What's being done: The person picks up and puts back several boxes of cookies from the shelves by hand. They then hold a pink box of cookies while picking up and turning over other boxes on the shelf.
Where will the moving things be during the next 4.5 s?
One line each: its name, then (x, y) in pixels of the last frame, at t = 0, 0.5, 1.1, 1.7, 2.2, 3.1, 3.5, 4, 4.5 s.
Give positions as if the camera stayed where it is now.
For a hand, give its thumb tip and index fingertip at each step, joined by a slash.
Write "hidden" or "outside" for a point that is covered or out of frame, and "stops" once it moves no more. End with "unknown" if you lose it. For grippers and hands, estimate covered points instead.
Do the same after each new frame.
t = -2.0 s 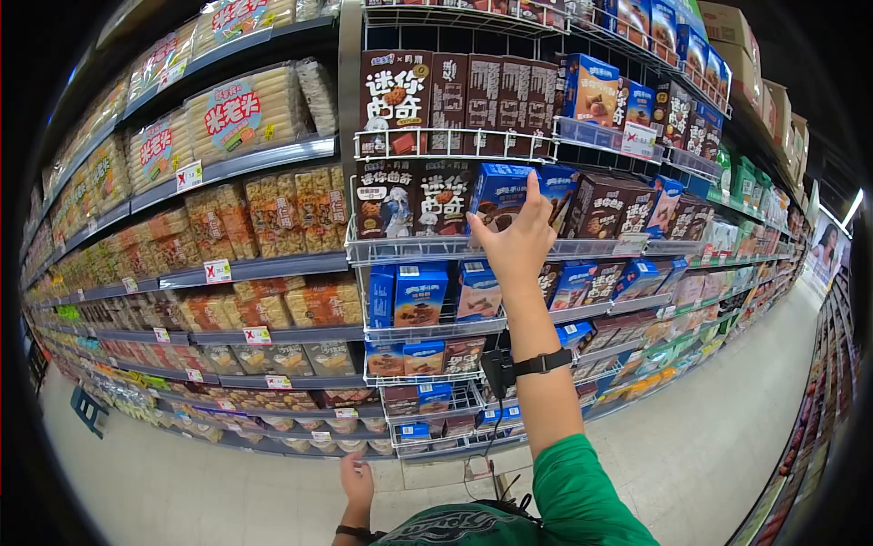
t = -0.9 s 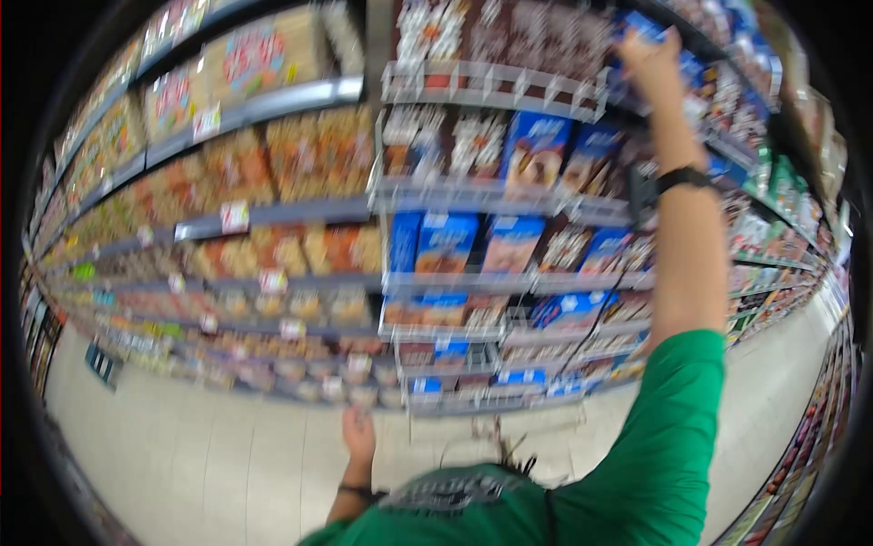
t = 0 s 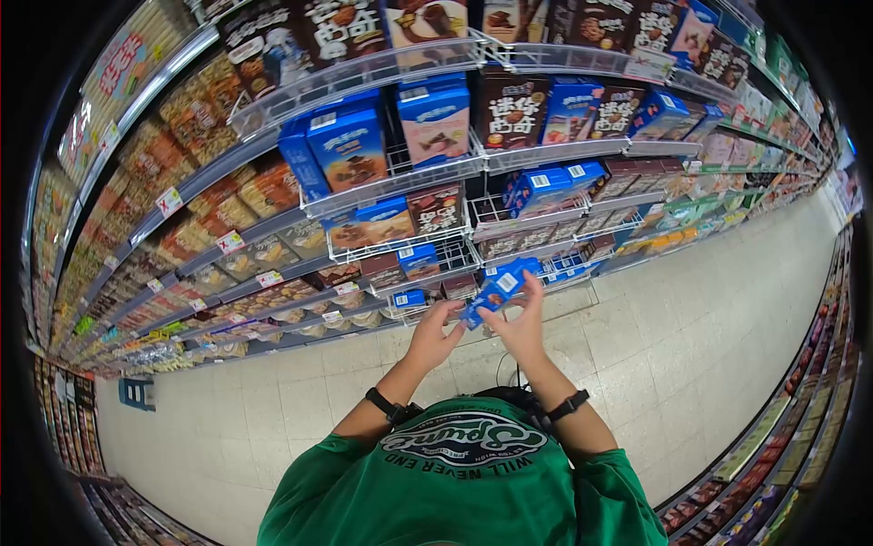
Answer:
blue and orange Oreo box: (501, 291) (477, 288) (462, 275) (470, 270) (460, 263) hidden hidden hidden hidden
left hand: (465, 325)/(460, 304) (465, 304)/(461, 280) (458, 285)/(448, 261) (466, 282)/(450, 261) (456, 276)/(442, 252) (449, 248)/(446, 245) (441, 242)/(440, 240) stops
right hand: (482, 312)/(525, 271) (484, 298)/(496, 265) (475, 283)/(476, 256) (484, 276)/(483, 248) (476, 273)/(472, 243) (520, 292)/(502, 269) (752, 22)/(748, 11) unknown

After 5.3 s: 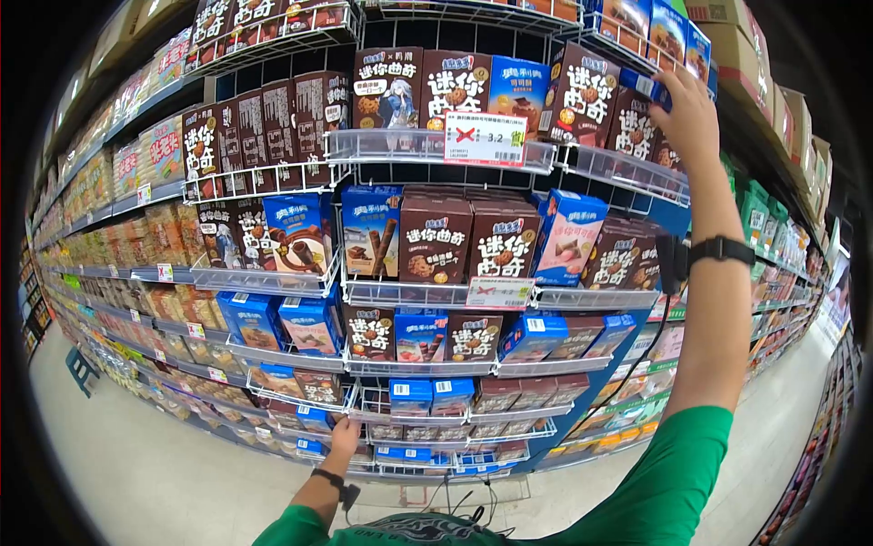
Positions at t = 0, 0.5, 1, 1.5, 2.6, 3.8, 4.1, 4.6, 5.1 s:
pink and blue Oreo wafer roll box: (645, 90) (687, 166) (436, 399) (356, 441) outside outside outside outside outside
left hand: (354, 419)/(358, 426) (363, 453)/(367, 459) (380, 438)/(400, 398) (318, 433)/(327, 423) outside outside outside outside outside
right hand: (660, 104)/(659, 76) (678, 211)/(687, 211) (456, 428)/(479, 417) (378, 473)/(355, 458) outside outside outside outside outside

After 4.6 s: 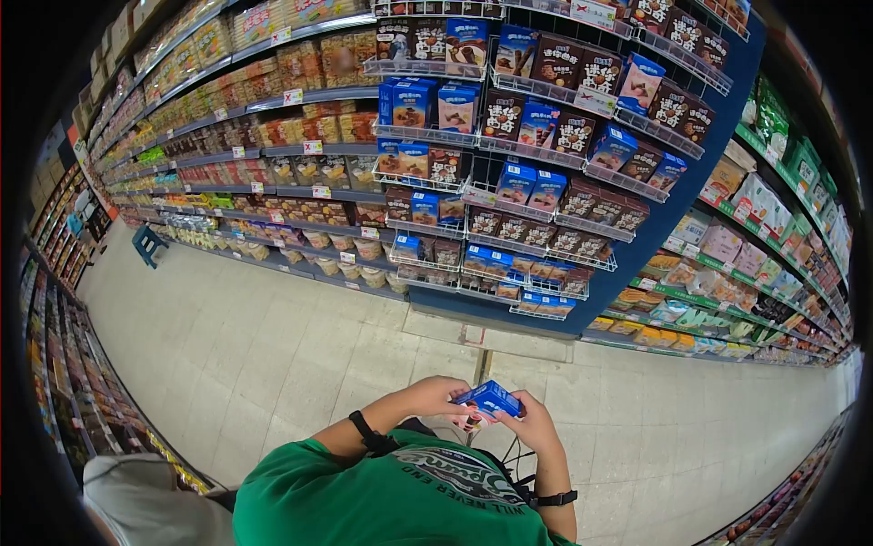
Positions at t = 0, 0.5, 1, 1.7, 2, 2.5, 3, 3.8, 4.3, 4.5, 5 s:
pink and blue Oreo wafer roll box: (484, 404) (485, 334) (474, 294) (484, 268) (512, 276) (533, 272) (551, 230) (466, 203) (475, 215) (471, 212) (475, 182)
pink and blue Oreo wafer roll box: (666, 173) (666, 173) (666, 173) (665, 171) (665, 173) (704, 202) (579, 246) (490, 222) (492, 230) (488, 232) (481, 199)
left hand: (470, 412)/(470, 401) (467, 343)/(471, 336) (458, 303)/(463, 299) (473, 277)/(468, 273) (502, 287)/(494, 282) (524, 279)/(516, 278) (539, 236)/(541, 241) (452, 207)/(457, 208) (469, 230)/(488, 226) (462, 228)/(479, 221) (463, 205)/(462, 178)
right hand: (496, 414)/(507, 401) (493, 346)/(505, 340) (482, 306)/(495, 299) (673, 174)/(675, 150) (675, 175)/(677, 153) (719, 195)/(725, 193) (591, 218)/(589, 221) (513, 207)/(509, 198) (507, 201)/(499, 184) (512, 195)/(515, 191) (478, 205)/(488, 187)

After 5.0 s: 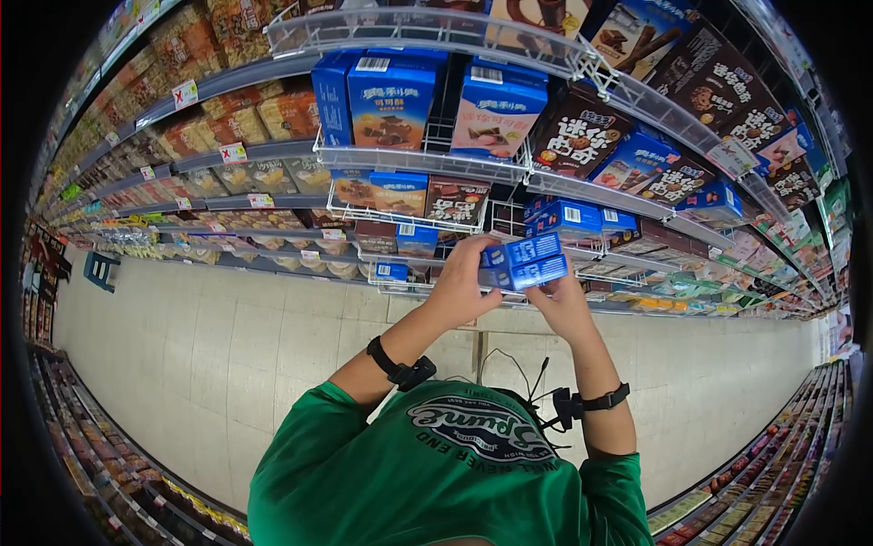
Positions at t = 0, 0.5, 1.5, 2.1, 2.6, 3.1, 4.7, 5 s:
pink and blue Oreo wafer roll box: (521, 251) (536, 224) (539, 204) (538, 217) (538, 217) (541, 203) hidden hidden
pink and blue Oreo wafer roll box: (527, 274) (549, 245) (538, 219) (537, 238) (537, 238) (534, 216) stops
left hand: (500, 290)/(497, 244) (530, 245)/(515, 213) (520, 216)/(503, 194) (518, 245)/(500, 223) (510, 263)/(494, 241) (530, 214)/(508, 183) (439, 298)/(440, 287) (365, 393)/(358, 392)
right hand: (522, 287)/(536, 250) (539, 254)/(566, 221) (546, 267)/(555, 225) (537, 299)/(537, 272) (528, 302)/(530, 271) (523, 272)/(538, 233) (668, 358)/(666, 348) (646, 403)/(643, 404)

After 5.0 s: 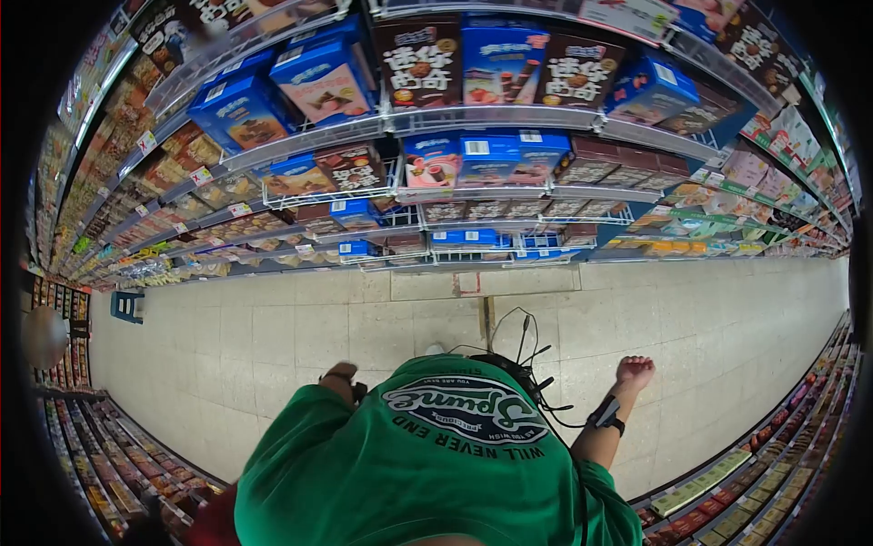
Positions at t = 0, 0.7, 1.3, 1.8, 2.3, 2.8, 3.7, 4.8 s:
blue and orange Oreo box: hidden hidden hidden hidden hidden (637, 209) (643, 248) (387, 230)
left hand: (358, 370)/(353, 370) (396, 379)/(392, 379) (386, 403)/(386, 404) (398, 426)/(395, 427) (401, 438)/(398, 439) (399, 424)/(399, 427) (391, 436)/(393, 438) (316, 444)/(321, 443)
right hand: (650, 359)/(646, 361) (630, 331)/(624, 335) (636, 305)/(630, 308) (625, 209)/(638, 198) (626, 200)/(627, 183) (634, 217)/(637, 201) (656, 237)/(652, 229) (406, 236)/(407, 213)

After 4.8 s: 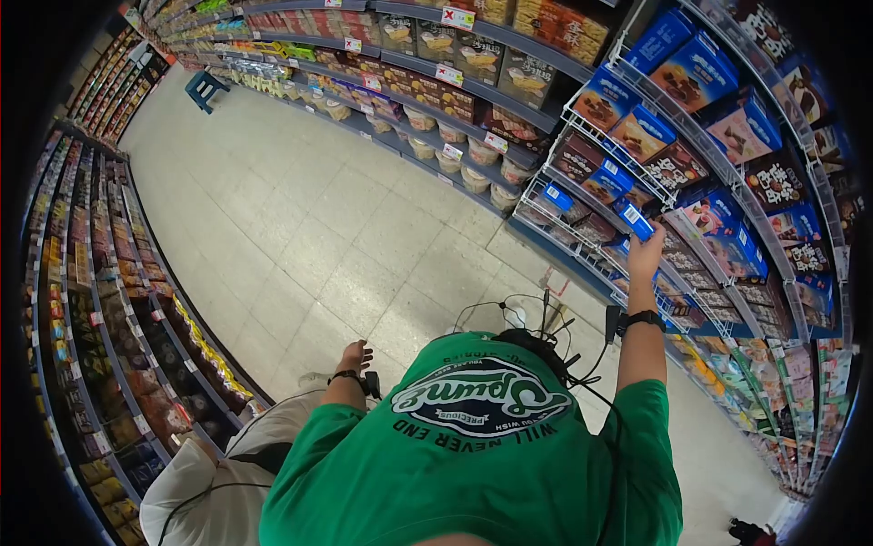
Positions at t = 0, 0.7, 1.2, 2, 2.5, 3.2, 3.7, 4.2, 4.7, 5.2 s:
blue and pink Oreo cookie box: (557, 199) (557, 199) (557, 199) (557, 199) (545, 202) (572, 254) (509, 242) (562, 276) (628, 290) (658, 307)
blue and pink Oreo cookie box: (814, 296) (814, 296) (814, 296) (814, 296) (814, 296) (814, 296) (814, 296) (816, 292) (818, 293) (816, 329)
left hand: (363, 341)/(365, 342) (359, 356)/(365, 364) (363, 340)/(369, 345) (364, 333)/(363, 336) (349, 339)/(348, 339) (552, 274)/(552, 247) (505, 265)/(498, 247) (563, 296)/(551, 281) (628, 314)/(620, 292) (655, 330)/(653, 306)
right hand: (636, 235)/(651, 221) (639, 208)/(655, 215) (601, 218)/(606, 209) (549, 224)/(559, 200) (548, 216)/(557, 202) (594, 267)/(597, 238) (811, 311)/(826, 312) (817, 307)/(834, 306) (821, 311)/(837, 302) (820, 351)/(837, 343)

